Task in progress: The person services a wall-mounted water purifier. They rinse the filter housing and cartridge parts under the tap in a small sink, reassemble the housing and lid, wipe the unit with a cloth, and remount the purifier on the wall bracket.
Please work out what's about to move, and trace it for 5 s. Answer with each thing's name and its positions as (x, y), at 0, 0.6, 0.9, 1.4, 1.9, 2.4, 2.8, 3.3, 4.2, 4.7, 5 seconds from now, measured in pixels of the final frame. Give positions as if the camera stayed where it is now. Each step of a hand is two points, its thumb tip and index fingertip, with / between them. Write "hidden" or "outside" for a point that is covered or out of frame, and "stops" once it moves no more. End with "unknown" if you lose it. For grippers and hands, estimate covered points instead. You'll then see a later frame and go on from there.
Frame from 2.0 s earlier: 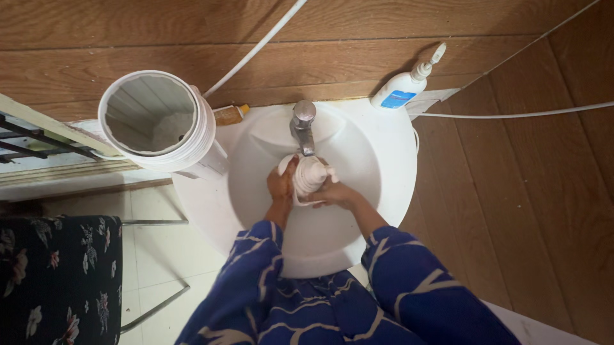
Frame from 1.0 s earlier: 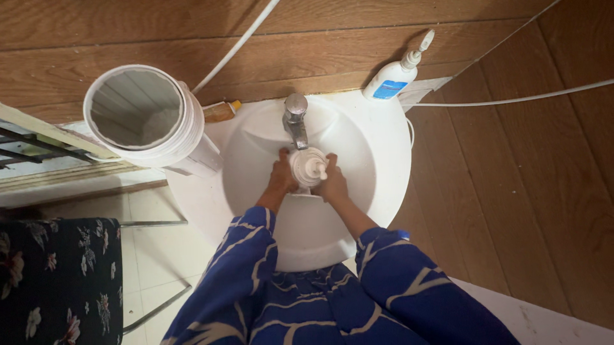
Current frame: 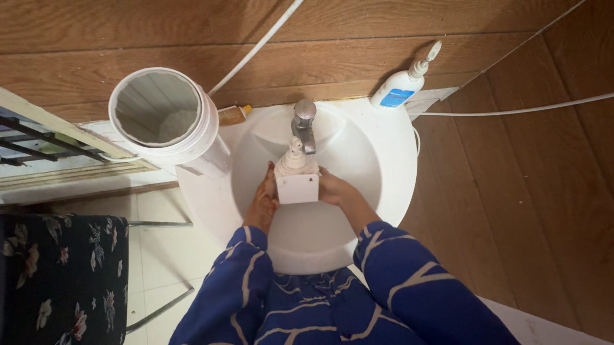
white filter housing lid with mounting bracket: (296, 178) (297, 181) (296, 184) (302, 188) (305, 191) (303, 185) (302, 184) (303, 182) (305, 183) (302, 183) (299, 176)
small white screw cap with elbow fitting: (296, 151) (315, 167) (315, 166) (321, 183) (321, 181) (325, 177) (323, 177) (326, 177) (329, 177) (328, 177) (323, 169)
chrome tap knob: (305, 110) (305, 110) (305, 110) (305, 110) (305, 110) (305, 110) (305, 110) (305, 110) (312, 104) (327, 93) (327, 93)
left hand: (272, 160)/(291, 163) (273, 158)/(282, 167) (281, 164)/(284, 174) (296, 164)/(296, 174) (289, 164)/(287, 181) (292, 159)/(292, 168) (292, 158)/(291, 169) (290, 159)/(288, 171) (290, 157)/(290, 171) (291, 156)/(288, 169) (285, 150)/(287, 159)
right hand: (305, 171)/(308, 163) (333, 154)/(321, 154) (318, 166)/(318, 157) (322, 171)/(328, 190) (316, 178)/(321, 176) (329, 179)/(330, 166) (323, 175)/(329, 166) (327, 182)/(330, 173) (315, 122)/(302, 107) (309, 136)/(340, 115) (325, 172)/(330, 157)

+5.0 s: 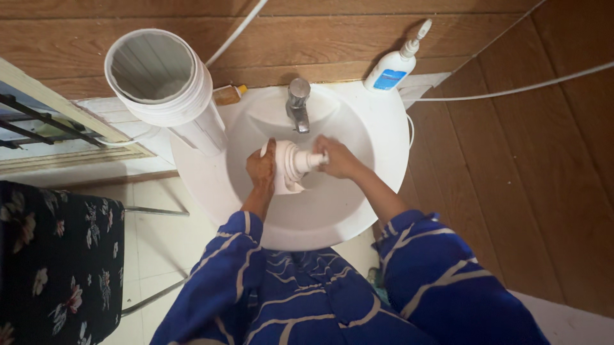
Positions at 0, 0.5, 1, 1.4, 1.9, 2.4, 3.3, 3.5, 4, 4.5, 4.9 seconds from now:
white filter housing lid with mounting bracket: (286, 166) (287, 164) (284, 162) (283, 160) (284, 159) (282, 158) (280, 157) (279, 156) (282, 156) (285, 155) (282, 151)
small white screw cap with elbow fitting: (310, 160) (312, 157) (316, 154) (322, 153) (318, 149) (317, 152) (316, 153) (318, 154) (317, 156) (319, 154) (324, 158)
left hand: (273, 140)/(275, 150) (272, 139)/(272, 152) (268, 137)/(270, 149) (266, 133)/(277, 144) (267, 133)/(278, 141) (265, 132)/(276, 140) (265, 128)/(275, 137) (264, 128)/(275, 137) (268, 128)/(279, 137) (271, 125)/(282, 135) (264, 122)/(276, 132)
right hand: (311, 162)/(317, 148) (310, 156)/(312, 146) (314, 153)/(314, 144) (321, 150)/(322, 146) (331, 134)/(325, 150) (322, 146)/(320, 145) (323, 140)/(319, 158) (323, 150)/(323, 144) (319, 148)/(323, 143) stops

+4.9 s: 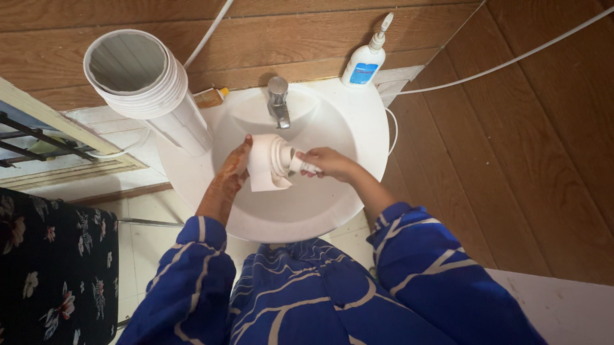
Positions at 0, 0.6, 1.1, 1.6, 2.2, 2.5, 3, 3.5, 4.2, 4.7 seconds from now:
white filter housing lid with mounting bracket: (268, 161) (276, 168) (281, 170) (296, 186) (298, 187) (294, 185) (302, 185) (292, 191) (297, 184) (300, 183)
small white screw cap with elbow fitting: (302, 164) (380, 118) (379, 134) (378, 151) stops
chrome tap knob: (277, 86) (277, 86) (277, 86) (288, 109) (288, 118) stops
left hand: (248, 135)/(261, 144) (252, 148)/(269, 150) (255, 153)/(272, 152) (271, 170)/(284, 168) (273, 171)/(288, 169) (275, 169)/(290, 167) (295, 185)/(296, 172) (290, 185)/(289, 178) (294, 179)/(297, 173) (297, 177)/(295, 168)
right hand: (298, 155)/(303, 165) (368, 132)/(384, 108) (340, 116)/(357, 83) (279, 118)/(289, 97) (282, 132)/(287, 110) (308, 156)/(315, 159) (308, 168)/(306, 169) (301, 178)/(302, 165) (297, 179)/(296, 160) (302, 175)/(300, 156)

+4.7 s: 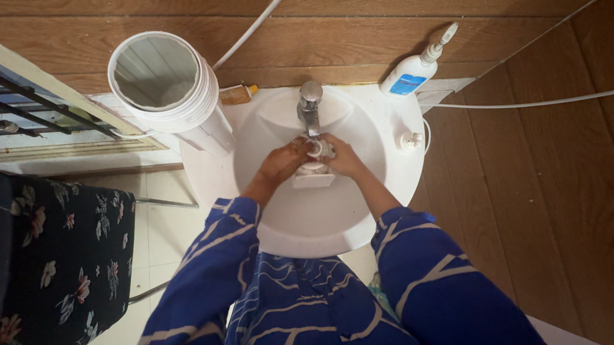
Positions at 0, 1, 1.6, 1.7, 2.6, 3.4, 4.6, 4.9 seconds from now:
white filter housing lid with mounting bracket: (314, 167) (313, 166) (313, 155) (316, 152) (312, 168) (322, 179) (322, 176) (315, 168)
left hand: (311, 160)/(310, 149) (308, 155)/(308, 146) (304, 144)/(304, 141) (301, 142)/(302, 139) (315, 157)/(295, 143) (314, 161)/(307, 161) (318, 158)/(318, 162) (299, 154)/(285, 162)
right hand: (317, 159)/(317, 137) (311, 155)/(315, 137) (320, 143)/(322, 138) (322, 141)/(327, 136) (320, 152)/(321, 143) (326, 155)/(327, 155) (332, 113)/(321, 87) (332, 107)/(307, 101)

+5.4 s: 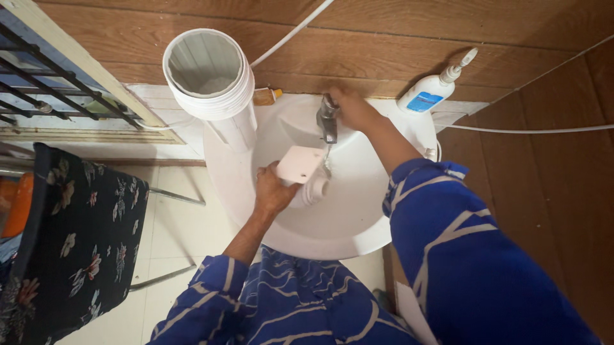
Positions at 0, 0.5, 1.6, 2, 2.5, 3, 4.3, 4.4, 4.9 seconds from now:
white filter housing lid with mounting bracket: (304, 174) (325, 174) (315, 162) (320, 179) (324, 183) (327, 193) (322, 178) (324, 179) (331, 177)
chrome tap knob: (331, 101) (331, 102) (331, 96) (331, 102) (334, 112) (329, 117) (335, 111) stops
left hand: (301, 183)/(285, 167) (306, 183)/(326, 163) (298, 142)/(313, 146) (309, 155)/(319, 162) (314, 157)/(320, 166) (317, 188)/(317, 184) (313, 192)/(327, 174) (313, 196)/(330, 181) (319, 213)/(342, 198)
right hand: (332, 112)/(322, 90) (320, 109)/(339, 98) (335, 144)/(336, 142) (317, 109)/(344, 96) (321, 126)/(328, 111) (338, 131)/(322, 122) (343, 118)/(364, 113) (344, 142)/(337, 148) (351, 158)/(336, 160)

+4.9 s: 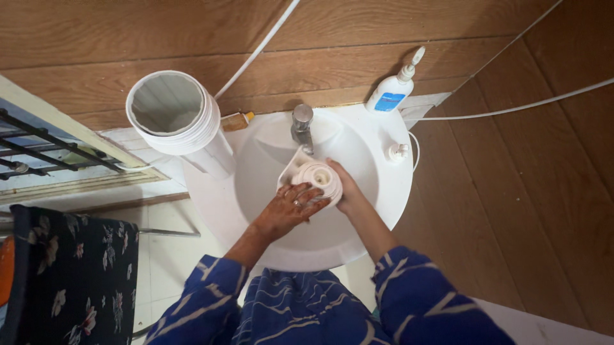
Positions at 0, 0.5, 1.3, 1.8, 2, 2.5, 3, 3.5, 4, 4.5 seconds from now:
white filter housing lid with mounting bracket: (314, 182) (312, 189) (311, 166) (317, 163) (314, 168) (317, 191) (314, 194) (313, 193) (311, 189) (309, 184)
small white screw cap with elbow fitting: (396, 151) (396, 151) (340, 148) (346, 146) (344, 150) (333, 198) (323, 197) (325, 192) (323, 183) (320, 183)
left hand: (307, 221)/(328, 202) (299, 178)/(298, 167) (280, 150)/(278, 150) (312, 195)/(280, 135) (304, 194)/(281, 150) (316, 213)/(296, 172) (311, 212)/(294, 174) (311, 211)/(289, 173) (308, 211)/(291, 177) (307, 205)/(288, 172)
right hand: (331, 161)/(316, 165) (332, 161)/(322, 161) (342, 148)/(339, 138) (350, 131)/(340, 141) (343, 140)/(341, 138) (345, 192)/(324, 181) (334, 188)/(317, 186) (302, 182)/(327, 165) (322, 189)/(328, 155) (317, 191)/(329, 144)

